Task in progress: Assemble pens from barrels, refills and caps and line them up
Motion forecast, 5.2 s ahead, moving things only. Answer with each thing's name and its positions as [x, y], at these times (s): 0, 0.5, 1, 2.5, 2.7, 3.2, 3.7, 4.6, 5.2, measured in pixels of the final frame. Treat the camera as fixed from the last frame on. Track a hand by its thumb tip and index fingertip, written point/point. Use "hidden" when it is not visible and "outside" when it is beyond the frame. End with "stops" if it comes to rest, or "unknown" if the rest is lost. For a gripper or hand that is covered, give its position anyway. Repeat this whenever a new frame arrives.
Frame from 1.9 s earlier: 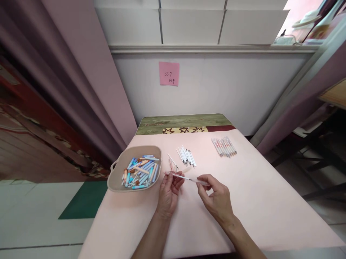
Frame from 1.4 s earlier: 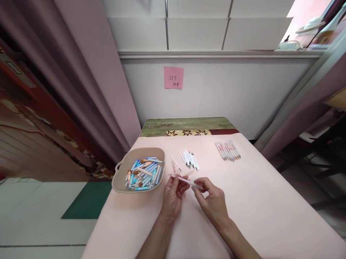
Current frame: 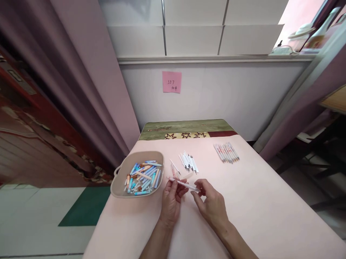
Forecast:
peach patterned pen barrel: hidden hidden hidden hidden hidden hidden [182, 178] [177, 181] [189, 183]
white pen refill: hidden hidden hidden hidden hidden hidden hidden [196, 162] [219, 174]
left hand: [178, 181]/[179, 180] [178, 181]/[179, 180] [180, 181]/[180, 179] [174, 183]/[175, 180] [175, 183]/[174, 181] [172, 184]/[172, 181] [182, 183]/[182, 180] [181, 181]/[179, 181] [192, 183]/[193, 181]
right hand: [194, 190]/[195, 188] [194, 189]/[195, 196] [192, 192]/[194, 196] [186, 187]/[188, 190] [185, 190]/[188, 196] [178, 181]/[181, 182] [185, 185]/[184, 186] [199, 166]/[200, 170] [215, 177]/[213, 176]

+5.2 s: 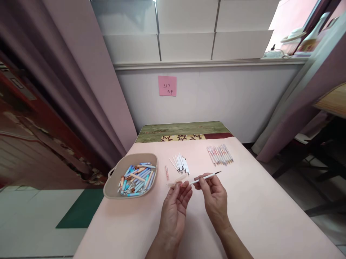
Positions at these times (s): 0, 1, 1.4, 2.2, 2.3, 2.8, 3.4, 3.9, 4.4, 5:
peach patterned pen barrel: [177, 185] [167, 196] [161, 196] [169, 192] [171, 192] [172, 194] [169, 193] [169, 193] [168, 192] [165, 187]
white pen refill: [205, 177] [172, 196] [170, 194] [178, 191] [180, 192] hidden hidden hidden hidden hidden
translucent peach pen front section: [181, 178] [181, 178] [184, 176] [199, 189] [198, 191] [190, 194] [189, 196] [190, 196] [185, 198] [181, 194]
left hand: [180, 185]/[181, 184] [166, 198]/[166, 197] [162, 196]/[163, 195] [170, 191]/[171, 192] [172, 191]/[173, 192] [178, 192]/[179, 193] [175, 191]/[175, 193] [174, 191]/[174, 193] [172, 191]/[173, 192] [170, 187]/[171, 188]
right hand: [201, 179]/[200, 179] [188, 180]/[185, 178] [185, 179]/[184, 178] [199, 192]/[200, 187] [198, 194]/[199, 188] [197, 194]/[198, 197] [193, 200]/[194, 200] [191, 201]/[193, 199] [190, 200]/[190, 203] [184, 197]/[186, 201]

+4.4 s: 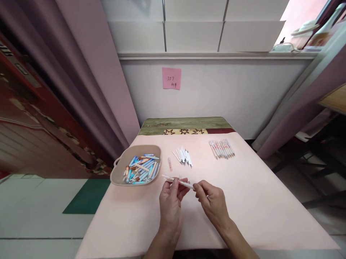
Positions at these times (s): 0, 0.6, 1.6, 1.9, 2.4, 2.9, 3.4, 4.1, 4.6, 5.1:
pink patterned pen barrel: [170, 164] [170, 164] [170, 164] [170, 164] [173, 167] [173, 174] [177, 177] [166, 181] [167, 179] [170, 175]
white pen refill: hidden hidden hidden hidden hidden [192, 154] [201, 174] [171, 179] [175, 178] [181, 175]
translucent pink pen front section: [178, 180] [178, 180] [178, 180] [178, 180] [178, 180] [178, 180] [178, 180] [178, 180] [192, 173] [205, 176]
left hand: [178, 178]/[178, 180] [175, 175]/[175, 176] [170, 184]/[169, 179] [174, 169]/[173, 164] [175, 172]/[174, 169] [175, 177]/[176, 176] [179, 179]/[177, 178] [166, 183]/[166, 180] [166, 179]/[167, 179] [172, 174]/[173, 174]
right hand: [194, 187]/[194, 190] [188, 185]/[189, 188] [206, 156]/[207, 158] [199, 163]/[199, 168] [191, 161]/[193, 166] [192, 161]/[192, 165] [189, 176]/[190, 176] [185, 177]/[188, 183] [191, 176]/[193, 178] [205, 178]/[203, 176]

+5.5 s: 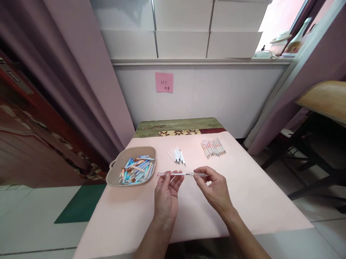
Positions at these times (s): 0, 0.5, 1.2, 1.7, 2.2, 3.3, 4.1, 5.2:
pink patterned pen barrel: [168, 174] [172, 175] [168, 175] [166, 175] [166, 175] [190, 162] [202, 143] [202, 149]
translucent pink pen front section: [198, 175] [194, 179] [185, 180] [183, 180] [181, 180] [196, 169] hidden hidden
left hand: [170, 173]/[169, 173] [177, 174]/[175, 175] [175, 176]/[175, 176] [171, 176]/[171, 177] [172, 175]/[172, 177] [178, 180]/[176, 177] [177, 180]/[177, 180] [174, 186]/[177, 188]
right hand: [197, 177]/[195, 174] [193, 180]/[194, 179] [189, 181]/[190, 181] [188, 182]/[189, 183] [187, 182]/[188, 184] [200, 171]/[200, 173] [203, 150]/[205, 151] [204, 163]/[209, 170]

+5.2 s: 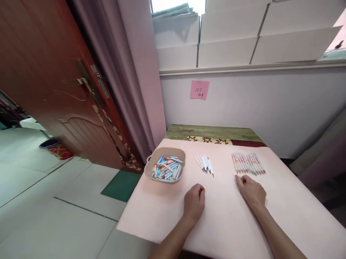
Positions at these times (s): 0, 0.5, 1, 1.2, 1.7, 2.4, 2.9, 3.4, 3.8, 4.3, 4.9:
beige basket of pen parts: [165, 165] [165, 165] [165, 165] [165, 165] [166, 163] [175, 174] [175, 175] [175, 175] [175, 169] [175, 165] [175, 165]
bunch of white pen refills: [204, 164] [204, 164] [204, 164] [204, 164] [205, 156] [206, 166] [211, 166] [210, 163] stops
left hand: [202, 192]/[205, 194] [202, 192]/[205, 194] [192, 186]/[192, 178] [180, 183]/[178, 174] [177, 179]/[179, 181] [185, 183]/[187, 181] [179, 178]/[185, 172] [157, 166]/[156, 164] [156, 168]/[157, 165] [187, 177]/[186, 174] [183, 177]/[183, 177]
right hand: [237, 176]/[241, 186] [237, 176]/[241, 185] [237, 178]/[241, 186] [235, 177]/[239, 178] [197, 159]/[202, 153] [205, 168]/[207, 161] [214, 175]/[214, 174] [201, 182]/[205, 193] [193, 177]/[195, 189] [210, 176]/[212, 185] [217, 174]/[217, 182]

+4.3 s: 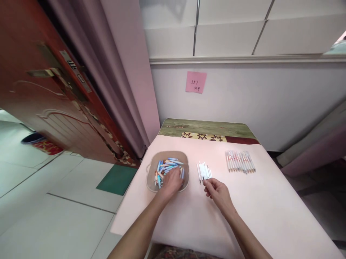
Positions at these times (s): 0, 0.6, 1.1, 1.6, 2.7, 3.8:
plain peach pen barrel: hidden hidden [157, 173] [152, 168] [193, 187] [197, 188]
white pen refill: hidden hidden hidden hidden [216, 176] [201, 177]
left hand: [181, 179]/[180, 175] [177, 180]/[177, 179] [161, 181]/[163, 173] [156, 175]/[155, 171] [198, 192]/[196, 190] [200, 196]/[198, 193]
right hand: [204, 181]/[205, 188] [210, 178]/[210, 185] [198, 177]/[200, 180] [193, 177]/[194, 181] [215, 176]/[216, 183] [210, 176]/[207, 174]

